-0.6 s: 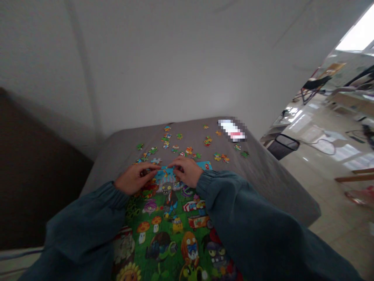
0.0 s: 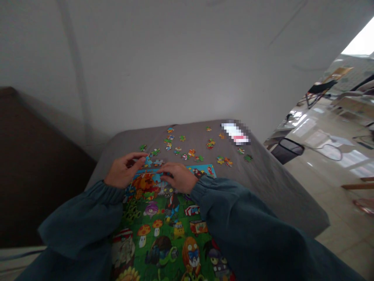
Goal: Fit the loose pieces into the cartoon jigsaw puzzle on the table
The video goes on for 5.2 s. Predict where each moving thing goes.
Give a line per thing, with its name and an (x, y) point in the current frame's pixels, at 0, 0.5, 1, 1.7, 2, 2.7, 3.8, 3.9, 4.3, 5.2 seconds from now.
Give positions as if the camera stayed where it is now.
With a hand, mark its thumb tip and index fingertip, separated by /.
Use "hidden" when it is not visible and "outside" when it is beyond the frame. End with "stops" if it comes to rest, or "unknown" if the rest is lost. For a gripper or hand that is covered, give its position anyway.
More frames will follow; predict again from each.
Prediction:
sky-blue puzzle piece: (157, 172) (164, 170) (164, 171) (164, 171) (164, 171) (164, 171) hidden hidden hidden hidden
grey-blue puzzle piece: (158, 162) (158, 162) (158, 162) (158, 162) (158, 162) (158, 162) (152, 165) (155, 171) (153, 170) (154, 173)
left hand: (148, 159)/(148, 157) (161, 170)/(160, 165) (156, 183)/(156, 176) (159, 179)/(157, 172) (161, 178)/(159, 169) (163, 178)/(161, 173) (154, 166)/(153, 167) (157, 171)/(155, 169) (156, 167)/(155, 166) (157, 174)/(153, 170)
right hand: (161, 178)/(156, 175) (170, 171)/(164, 167) (171, 171)/(168, 170) (170, 177)/(167, 174) (170, 177)/(167, 173) (170, 179)/(166, 177) (170, 182)/(168, 180) stops

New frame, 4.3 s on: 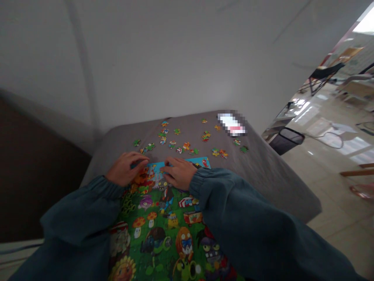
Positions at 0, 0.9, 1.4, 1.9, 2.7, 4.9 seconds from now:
grey-blue puzzle piece: (147, 165) (148, 168) (144, 172) (149, 174) (151, 175) (149, 177)
left hand: (149, 162)/(149, 161) (150, 169)/(148, 165) (148, 171)/(141, 173) (150, 175)/(146, 177) (152, 176)/(150, 177) (149, 178)/(149, 178)

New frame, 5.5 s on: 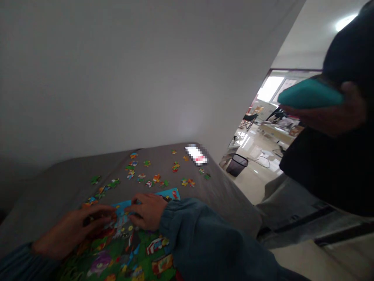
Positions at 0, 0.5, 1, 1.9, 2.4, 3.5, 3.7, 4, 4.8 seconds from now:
right hand: (127, 220)/(124, 211) (125, 218)/(123, 209) (127, 215)/(124, 207) (132, 214)/(126, 210) (121, 220)/(122, 211) (132, 199)/(138, 195) (135, 196)/(141, 193) (143, 192)/(145, 188) (152, 191)/(155, 190)

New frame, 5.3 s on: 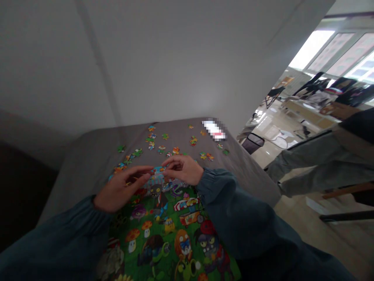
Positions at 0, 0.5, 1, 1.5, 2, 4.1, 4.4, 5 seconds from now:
left hand: (152, 176)/(155, 171) (152, 174)/(153, 172) (147, 171)/(150, 170) (143, 169)/(142, 172) (136, 167)/(131, 165) (132, 180)/(130, 171) (125, 172)/(128, 167) (115, 171)/(122, 163)
right hand: (161, 175)/(161, 169) (167, 169)/(163, 167) (194, 141)/(190, 140) (179, 153)/(177, 145) (178, 150)/(177, 148) (207, 136)/(203, 131) (209, 138)/(205, 131) (189, 141)/(186, 138)

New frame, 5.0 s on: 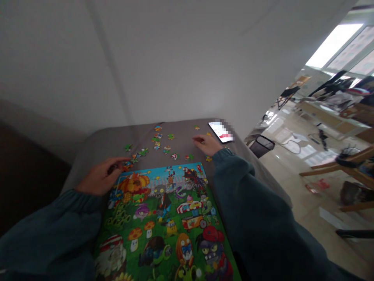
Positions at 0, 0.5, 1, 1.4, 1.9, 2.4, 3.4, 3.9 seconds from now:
grey-blue puzzle piece: hidden hidden hidden hidden hidden hidden (154, 177) (160, 182)
blue and orange puzzle piece: (158, 128) (158, 129) (120, 173) (119, 175) (124, 181) (125, 178) hidden hidden
left hand: (122, 169)/(129, 161) (103, 162)/(115, 159) (113, 158)/(116, 160) (117, 161)/(123, 161) (127, 178)/(128, 162) (127, 179)/(125, 161) (153, 175)/(152, 164) (163, 181)/(160, 171)
right hand: (195, 142)/(191, 139) (157, 131)/(159, 130) (124, 177)/(123, 175) (122, 181)/(124, 180) (133, 195)/(132, 188) (130, 199)/(126, 185) (155, 180)/(156, 172) (158, 188)/(163, 179)

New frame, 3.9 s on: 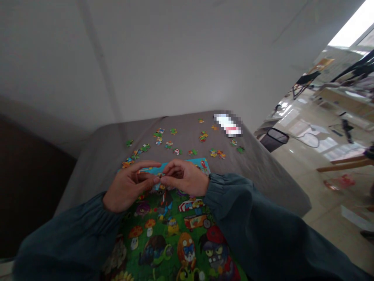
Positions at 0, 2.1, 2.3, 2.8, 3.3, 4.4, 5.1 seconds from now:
grey-blue puzzle piece: (160, 180) (138, 180) (138, 180) (148, 178) (158, 178) hidden hidden
red, white and green puzzle piece: (176, 151) (176, 151) (176, 151) (176, 151) (176, 151) (176, 151) (185, 161)
left hand: (161, 179)/(160, 167) (140, 179)/(139, 178) (139, 179)/(142, 177) (147, 176)/(148, 176) (158, 177)/(156, 173) (154, 175)/(154, 172) (135, 163)/(137, 160)
right hand: (157, 186)/(163, 176) (168, 177)/(163, 175) (168, 177)/(162, 175) (166, 178)/(161, 176) (166, 180)/(160, 178) (207, 140)/(203, 138) (185, 160)/(181, 159)

